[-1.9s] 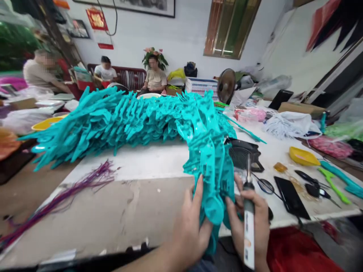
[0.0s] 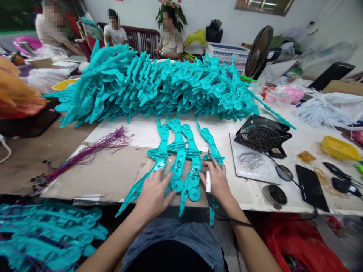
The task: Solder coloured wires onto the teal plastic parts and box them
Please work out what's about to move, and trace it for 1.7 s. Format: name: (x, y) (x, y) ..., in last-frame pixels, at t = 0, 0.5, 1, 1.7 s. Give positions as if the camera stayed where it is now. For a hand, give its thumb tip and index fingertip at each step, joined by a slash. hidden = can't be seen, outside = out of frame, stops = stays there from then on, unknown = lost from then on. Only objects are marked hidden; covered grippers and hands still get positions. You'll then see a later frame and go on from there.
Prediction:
white soldering iron: (208, 178) (184, 173) (198, 170) (211, 161)
teal plastic bow-shaped part: (159, 154) (147, 152) (146, 153) (154, 148)
teal plastic bow-shaped part: (193, 155) (192, 151) (195, 151) (199, 148)
teal plastic bow-shaped part: (216, 158) (216, 157) (216, 157) (221, 152)
left hand: (169, 185)/(170, 170) (147, 173)/(144, 160) (173, 187)/(178, 173) (167, 171)/(164, 152)
right hand: (201, 171)/(202, 165) (180, 169)/(175, 160) (191, 165)/(192, 159) (202, 157)/(205, 149)

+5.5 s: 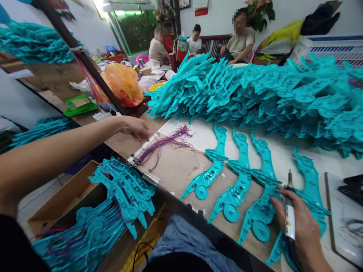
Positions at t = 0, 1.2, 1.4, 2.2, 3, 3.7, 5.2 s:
white soldering iron: (290, 216) (295, 222) (314, 229) (321, 229) (202, 141) (203, 146) (200, 147)
thin red and purple wire set: (143, 142) (176, 122) (173, 97) (170, 87) (177, 124) (185, 139) (182, 146)
left hand: (161, 133)/(158, 138) (178, 109)/(178, 110) (175, 92)/(177, 95) (176, 79)/(178, 85) (168, 112)/(174, 110) (182, 137)/(181, 138) (185, 144)/(186, 145)
right hand: (272, 199)/(278, 191) (277, 203)/(284, 194) (290, 204)/(301, 194) (292, 186)/(290, 176) (185, 133)/(195, 129) (192, 140)/(198, 134) (188, 141)/(194, 134)

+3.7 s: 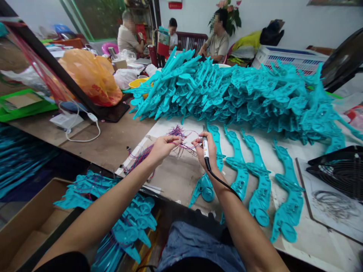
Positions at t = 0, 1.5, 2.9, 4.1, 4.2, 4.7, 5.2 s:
white soldering iron: (205, 147) (203, 148) (196, 153) (208, 145) (216, 145) (222, 136) (215, 143)
thin red and purple wire set: (186, 142) (184, 149) (179, 150) (173, 122) (171, 120) (174, 119) (170, 117)
left hand: (183, 141)/(181, 141) (186, 147)/(187, 148) (183, 148)/(177, 150) (166, 124)/(166, 125) (164, 123)/(166, 126) (166, 110)/(170, 118) (170, 111)/(169, 113)
right hand: (193, 142)/(199, 135) (189, 143)/(195, 135) (183, 149)/(188, 138) (197, 135)/(201, 131) (201, 133)/(205, 130) (199, 131)/(203, 126) (204, 129)/(207, 130)

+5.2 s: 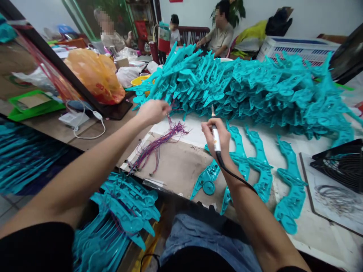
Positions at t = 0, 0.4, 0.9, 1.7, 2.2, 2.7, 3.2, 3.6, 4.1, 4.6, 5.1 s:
white soldering iron: (216, 138) (309, 180) (244, 149) (217, 130) (207, 138) (202, 141) (213, 137) (215, 136) (207, 142) (210, 139) (213, 137)
thin red and purple wire set: (172, 113) (181, 103) (197, 83) (189, 136) (187, 135) (186, 139) (186, 137) (195, 139) (193, 142) (190, 146) (186, 120)
left hand: (172, 108)/(171, 110) (176, 93)/(177, 96) (199, 80)/(203, 85) (189, 142)/(189, 142) (184, 127)/(180, 129) (183, 123)/(180, 128) (172, 130)/(174, 127) (189, 141)/(189, 144) (185, 136)/(185, 139) (179, 145)/(180, 148) (171, 109)/(175, 112)
right hand: (205, 125)/(208, 125) (287, 142)/(297, 142) (218, 135)/(231, 127) (199, 122)/(209, 117) (196, 134)/(197, 126) (194, 138)/(192, 131) (199, 129)/(204, 122) (200, 129)/(207, 122) (201, 135)/(199, 129) (206, 131)/(204, 126) (203, 130)/(206, 124)

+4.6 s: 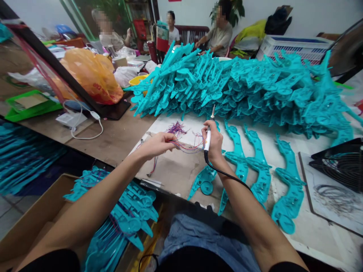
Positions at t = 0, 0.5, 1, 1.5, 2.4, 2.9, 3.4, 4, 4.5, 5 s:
white soldering iron: (208, 138) (211, 136) (218, 135) (255, 147) (235, 145) (229, 157) (229, 159) (264, 184) (260, 208) (256, 208)
thin red and purple wire set: (188, 145) (183, 119) (194, 134) (200, 144) (207, 157) (206, 154) (208, 154) (213, 149) (217, 150) (216, 150)
left hand: (177, 145)/(178, 147) (167, 108)/(171, 111) (194, 133)/(194, 131) (198, 131)/(206, 121) (209, 165)/(208, 170) (210, 161)/(209, 167) (211, 166)/(208, 172) (209, 162)/(207, 164) (212, 167)/(209, 168) (212, 166)/(209, 168)
right hand: (204, 129)/(202, 124) (200, 129)/(203, 123) (200, 124)/(208, 119) (229, 136)/(240, 126) (227, 139)/(222, 138) (215, 155)/(216, 148) (211, 155)/(215, 148) (242, 163)/(235, 156) (233, 183)/(229, 178) (230, 184)/(226, 177)

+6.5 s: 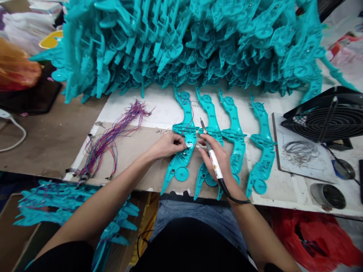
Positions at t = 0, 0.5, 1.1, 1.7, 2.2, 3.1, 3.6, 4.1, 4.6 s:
white soldering iron: (214, 161) (207, 168) (230, 189) (228, 194) (230, 194) (238, 192) (242, 187) (229, 176) (224, 171)
thin red and purple wire set: (189, 125) (186, 125) (184, 127) (184, 129) (184, 129) (184, 129) (185, 128) (181, 132) (183, 130)
left hand: (187, 147)/(183, 150) (184, 151)/(185, 140) (179, 154)/(180, 156) (178, 154)/(179, 156) (178, 154)/(179, 156) (178, 155)/(180, 157) (180, 152)/(179, 148) (173, 153)/(175, 150) (191, 171)/(180, 148)
right hand: (200, 148)/(200, 134) (195, 150)/(189, 139) (202, 166)/(197, 158) (200, 171)/(193, 167) (202, 171)/(195, 166) (210, 168)/(204, 162) (217, 165)/(212, 156) (214, 159)/(215, 147) (211, 158)/(211, 145)

